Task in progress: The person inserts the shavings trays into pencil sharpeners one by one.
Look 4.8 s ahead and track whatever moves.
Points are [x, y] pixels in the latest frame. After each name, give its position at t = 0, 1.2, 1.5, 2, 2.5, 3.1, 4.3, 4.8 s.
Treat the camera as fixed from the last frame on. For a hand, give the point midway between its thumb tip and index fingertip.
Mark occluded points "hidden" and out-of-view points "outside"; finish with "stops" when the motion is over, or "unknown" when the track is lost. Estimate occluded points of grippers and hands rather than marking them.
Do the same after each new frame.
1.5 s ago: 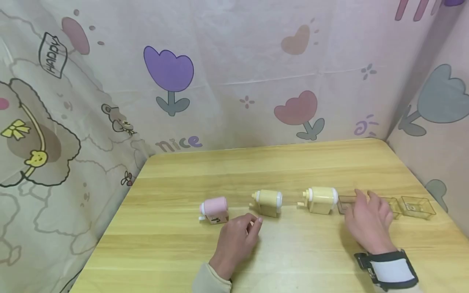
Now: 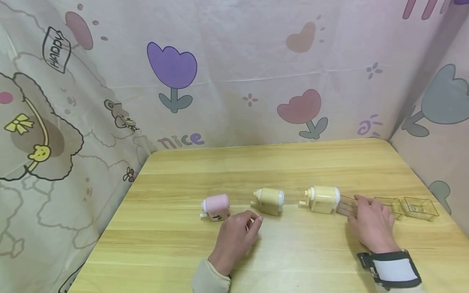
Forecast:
pink pencil sharpener: [217, 208] [217, 208] [217, 208] [217, 208] [218, 206] [218, 205] [242, 214] [260, 225]
clear pinkish shavings tray: [349, 207] [347, 211] [345, 212] [343, 216] [341, 218] [341, 220] [341, 221] [341, 226]
left hand: [256, 223] [254, 224] [253, 223] [250, 219] [232, 204] [218, 205] [241, 214] [259, 226]
right hand: [353, 209] [346, 212] [346, 213] [343, 217] [339, 221] [338, 223] [339, 224] [339, 229]

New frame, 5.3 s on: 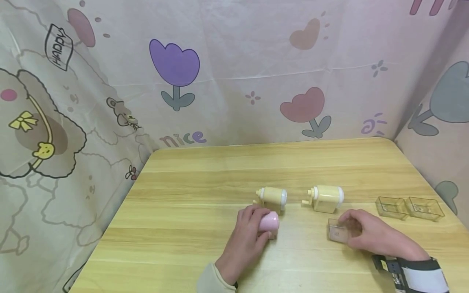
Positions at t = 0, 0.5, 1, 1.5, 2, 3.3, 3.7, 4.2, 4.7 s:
clear pinkish shavings tray: [340, 232] [330, 235] [316, 233] [306, 232] [300, 229] [294, 229] [291, 230] stops
right hand: [341, 237] [332, 239] [319, 235] [310, 234] [303, 232] [297, 230] [294, 231] [291, 232] [287, 232]

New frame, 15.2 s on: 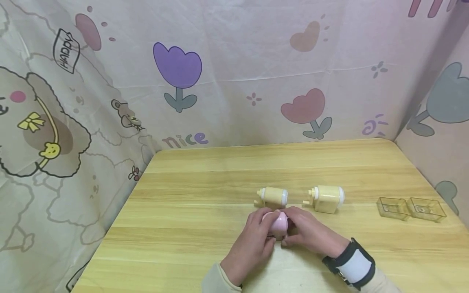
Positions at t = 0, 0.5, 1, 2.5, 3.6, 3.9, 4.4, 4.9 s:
pink pencil sharpener: [276, 225] [261, 224] [234, 207] stops
clear yellow shavings tray: [394, 208] [394, 208] [394, 208] [394, 208] [384, 206] [376, 204] [366, 207] [363, 216]
left hand: [272, 227] [256, 224] [230, 208] [270, 242] stops
right hand: [276, 233] [292, 237] [305, 236] [383, 201] [391, 208] [383, 207] [370, 207] [366, 217]

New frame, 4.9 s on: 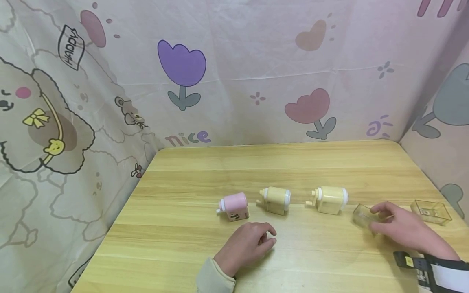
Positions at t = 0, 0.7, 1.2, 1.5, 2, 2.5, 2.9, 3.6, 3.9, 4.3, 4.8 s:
clear yellow shavings tray: [367, 218] [355, 232] [338, 238] [331, 236] [323, 233] stops
small yellow pencil sharpener: [276, 200] [276, 200] [276, 200] [276, 200] [276, 200] [276, 200] [276, 200] [277, 203] [280, 216] [282, 222] [279, 222]
right hand: [369, 219] [357, 233] [343, 239] [336, 238] [326, 236] stops

